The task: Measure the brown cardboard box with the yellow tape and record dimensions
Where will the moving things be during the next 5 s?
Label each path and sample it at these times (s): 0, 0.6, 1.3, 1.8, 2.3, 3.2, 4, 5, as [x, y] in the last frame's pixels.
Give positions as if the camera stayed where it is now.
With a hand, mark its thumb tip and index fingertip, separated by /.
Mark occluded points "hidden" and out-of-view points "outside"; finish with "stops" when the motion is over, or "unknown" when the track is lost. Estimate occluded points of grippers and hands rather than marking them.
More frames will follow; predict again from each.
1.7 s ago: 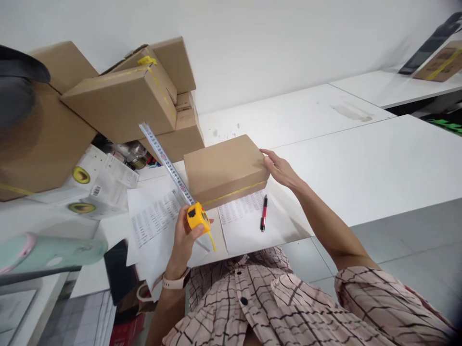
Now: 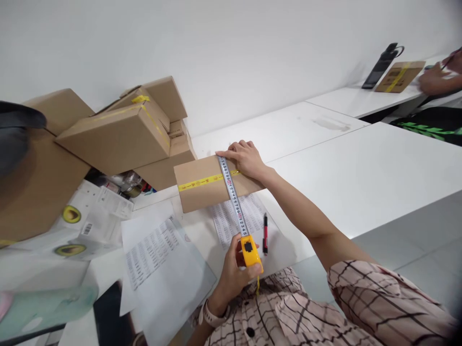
small brown cardboard box with yellow tape: [215, 181] [216, 182] [223, 200] [224, 194] stops
yellow tape measure: [250, 253] [250, 254] [241, 272] [251, 282] [208, 238] [212, 206] stops
red and black pen: [265, 234] [265, 234] [265, 234] [265, 234] [265, 234] [289, 227] [270, 236] [269, 231]
left hand: [262, 266]/[248, 238] [261, 268]/[248, 239] [254, 289]/[238, 255] [261, 301]/[244, 256] [222, 253]/[203, 232] [228, 222]/[212, 199] [270, 275]/[263, 251] [271, 276]/[262, 251]
right hand: [231, 155]/[217, 153] [230, 158]/[217, 153] [245, 214]/[240, 201] [280, 233]/[276, 243] [260, 234]/[266, 231] [291, 233]/[286, 225] [253, 232]/[258, 234] [254, 228]/[263, 236]

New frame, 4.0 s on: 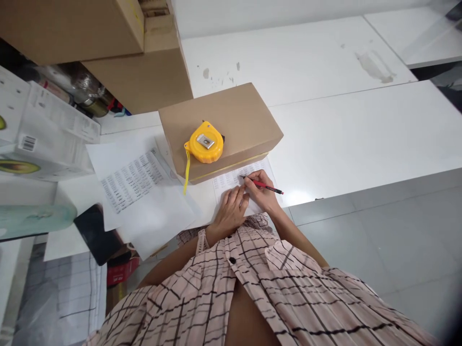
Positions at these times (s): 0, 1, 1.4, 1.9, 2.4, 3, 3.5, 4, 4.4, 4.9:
yellow tape measure: [206, 143] [206, 143] [206, 143] [206, 143] [206, 143] [206, 143] [206, 143] [206, 143] [206, 144] [208, 179]
left hand: [249, 214]/[248, 195] [250, 214]/[247, 195] [251, 214]/[247, 195] [251, 214]/[246, 195] [251, 214]/[247, 195] [250, 214]/[247, 195] [250, 214]/[247, 195] [242, 203]/[244, 195] [222, 158]/[198, 134] [207, 192]/[200, 165]
right hand: [245, 179]/[249, 181] [247, 175]/[254, 183] [247, 175]/[255, 183] [249, 174]/[256, 182] [249, 174]/[256, 182] [250, 174]/[257, 182] [249, 173]/[257, 182] [277, 182]/[268, 170] [281, 176]/[275, 170] [266, 156]/[253, 156]

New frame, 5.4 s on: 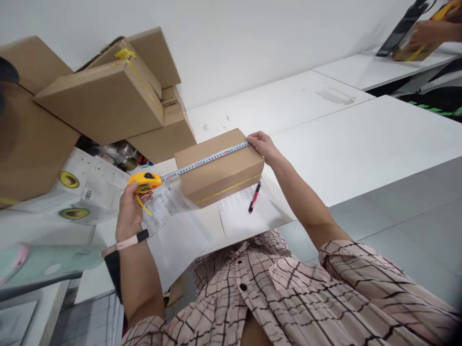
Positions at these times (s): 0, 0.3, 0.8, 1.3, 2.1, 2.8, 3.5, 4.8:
small brown cardboard box with yellow tape: [219, 167] [219, 167] [219, 167] [219, 167] [219, 167] [213, 152] [210, 155] [211, 156]
yellow tape measure: [145, 183] [164, 177] [194, 200] [240, 201] [184, 225] [197, 192] [246, 209] [229, 223]
left hand: [138, 181]/[142, 180] [156, 175]/[160, 173] [199, 211]/[189, 196] [242, 196]/[247, 190] [195, 227]/[178, 211] [211, 198]/[195, 180] [258, 217]/[244, 202] [239, 237]/[226, 206]
right hand: [246, 136]/[251, 138] [243, 138]/[248, 145] [244, 110]/[247, 122] [207, 135]/[214, 140] [269, 128]/[260, 139] [224, 115]/[219, 122] [224, 122]/[210, 123] [204, 125]/[212, 130]

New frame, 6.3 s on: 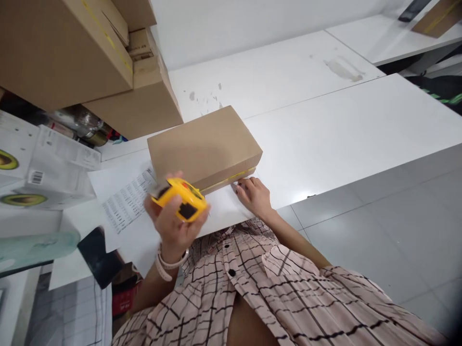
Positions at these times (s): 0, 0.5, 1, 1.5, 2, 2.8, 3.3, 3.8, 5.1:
small brown cardboard box with yellow tape: [205, 151] [203, 147] [195, 147] [185, 155] stops
red and black pen: hidden [244, 175] [265, 169] [275, 183] [256, 178] [256, 175] stops
right hand: [238, 187]/[238, 186] [241, 183]/[241, 183] [267, 178]/[261, 172] [284, 171]/[273, 180] [242, 172]/[242, 176] [240, 175]/[247, 181] stops

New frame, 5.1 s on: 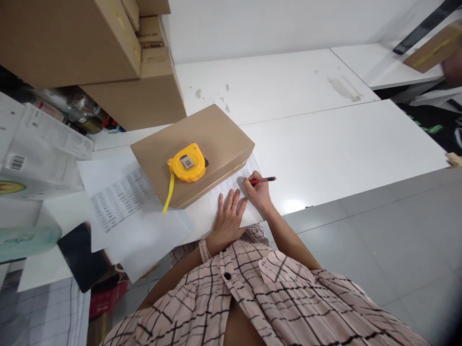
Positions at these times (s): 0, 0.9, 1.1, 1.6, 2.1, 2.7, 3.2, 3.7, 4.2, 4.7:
small brown cardboard box with yellow tape: [193, 156] [193, 156] [193, 156] [193, 156] [193, 156] [193, 156] [193, 156] [193, 167] [218, 144] [240, 140]
yellow tape measure: [188, 163] [188, 163] [188, 163] [188, 163] [199, 172] [184, 206] [100, 187] [116, 190] [134, 156] [165, 132]
red and black pen: [260, 180] [260, 180] [261, 180] [269, 187] [259, 187] stops
right hand: [244, 179]/[251, 185] [245, 179]/[252, 185] [245, 178]/[251, 185] [269, 186]/[263, 176] [270, 174]/[261, 167] [214, 192]/[212, 182] [232, 116]/[237, 114] [219, 125]/[228, 133] [250, 112]/[259, 123] [269, 116]/[274, 121]

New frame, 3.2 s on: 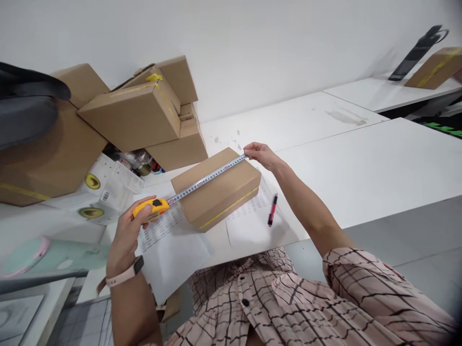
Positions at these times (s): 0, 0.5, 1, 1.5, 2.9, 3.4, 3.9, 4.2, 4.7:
small brown cardboard box with yellow tape: [216, 188] [216, 190] [232, 173] [248, 170] [243, 170] [243, 170] [238, 157] [233, 152] [232, 153]
yellow tape measure: [151, 209] [162, 211] [176, 186] [194, 169] [278, 221] [212, 214] [202, 180] [248, 213] [258, 218]
left hand: [153, 205]/[156, 200] [159, 204]/[164, 199] [175, 181]/[181, 177] [194, 163]/[202, 161] [285, 209]/[278, 207] [223, 212]/[212, 202] [212, 176]/[203, 169] [259, 213]/[250, 203] [269, 218]/[261, 209]
right hand: [241, 153]/[245, 151] [232, 160]/[239, 165] [254, 149]/[263, 156] [270, 149]/[276, 153] [236, 147]/[243, 146] [294, 139]/[282, 148] [256, 125]/[253, 132] [255, 126]/[245, 117] [247, 131]/[235, 126]

